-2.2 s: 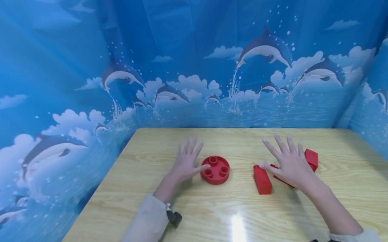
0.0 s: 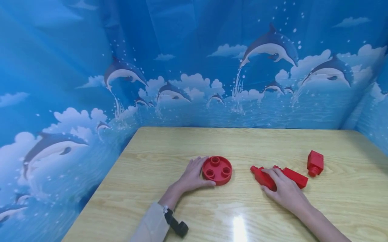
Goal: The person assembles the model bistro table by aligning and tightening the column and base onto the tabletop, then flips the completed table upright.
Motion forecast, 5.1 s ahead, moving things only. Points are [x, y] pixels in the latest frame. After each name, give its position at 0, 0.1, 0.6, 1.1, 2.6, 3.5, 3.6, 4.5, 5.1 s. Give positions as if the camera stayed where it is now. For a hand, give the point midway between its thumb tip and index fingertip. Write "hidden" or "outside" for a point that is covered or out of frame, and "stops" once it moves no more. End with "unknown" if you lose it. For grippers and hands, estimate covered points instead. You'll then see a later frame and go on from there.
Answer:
red square leg with threaded tip: [264, 178] [264, 177] [256, 168] [233, 163] [214, 165] [209, 169] [209, 169] [206, 165] [210, 164]
right hand: [261, 180] [262, 180] [254, 171] [231, 166] [209, 165] [204, 165] [206, 166] [199, 159] [210, 158]

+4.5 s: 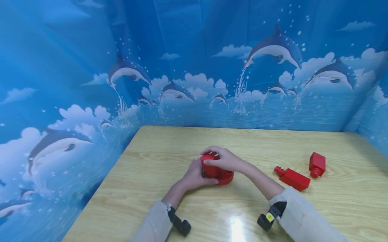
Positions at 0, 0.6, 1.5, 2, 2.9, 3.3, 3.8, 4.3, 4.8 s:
left hand: [216, 168] [215, 169] [216, 169] [216, 168] [216, 169] [216, 167] [211, 163] [207, 155] [207, 155]
right hand: [203, 159] [213, 158] [215, 164] [206, 166] [206, 164] [208, 163] [253, 155] [287, 168] [290, 175]

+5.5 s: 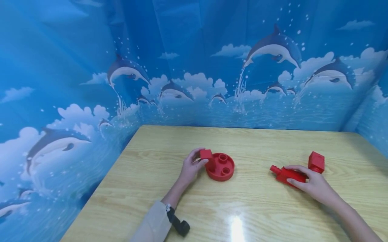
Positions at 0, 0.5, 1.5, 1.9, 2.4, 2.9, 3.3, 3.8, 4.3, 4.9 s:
red square leg with threaded tip: [290, 177] [282, 174] [239, 169] [238, 165] [235, 164] [230, 164] [229, 164] [229, 164] [227, 166] [225, 165]
right hand: [286, 174] [280, 169] [238, 165] [237, 163] [232, 162] [227, 160] [229, 160] [231, 160] [223, 162] [222, 162]

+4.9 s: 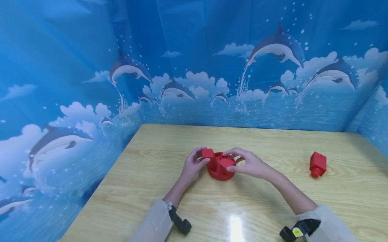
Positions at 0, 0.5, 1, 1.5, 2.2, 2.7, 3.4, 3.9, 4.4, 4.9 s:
red square leg with threaded tip: [210, 158] [209, 159] [209, 158] [210, 158] [209, 158] [209, 158] [209, 157] [209, 157] [209, 157] [214, 151]
left hand: [207, 153] [207, 152] [207, 153] [207, 153] [207, 153] [207, 152] [206, 151] [225, 163] [233, 166] [229, 167]
right hand: [224, 162] [220, 154] [225, 156] [234, 160] [228, 162] [228, 164] [248, 157] [308, 146] [320, 154] [320, 157]

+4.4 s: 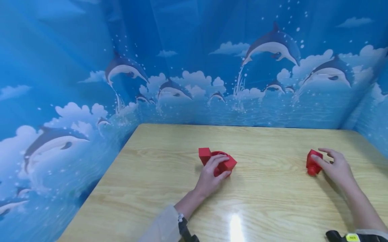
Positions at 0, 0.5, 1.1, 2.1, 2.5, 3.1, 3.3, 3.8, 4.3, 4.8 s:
red square leg with threaded tip: [206, 156] [211, 151] [212, 143] [221, 143] stops
red square leg with threaded tip: [229, 164] [225, 166] [216, 161] [215, 159] stops
red square leg with threaded tip: [314, 163] [314, 162] [315, 163] [315, 163] [315, 162] [312, 161] [307, 158] [277, 152] [247, 145] [232, 146]
left hand: [229, 165] [225, 166] [218, 160] [216, 155] stops
right hand: [316, 152] [316, 155] [317, 156] [314, 155] [314, 158] [314, 159] [306, 155] [275, 145] [246, 137] [234, 141]

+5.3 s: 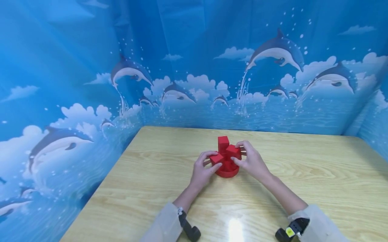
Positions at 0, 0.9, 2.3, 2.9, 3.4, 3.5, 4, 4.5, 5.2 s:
right hand: [233, 153] [232, 150] [242, 153] [231, 152] [232, 155] [230, 155] [227, 149] [236, 147] [240, 151]

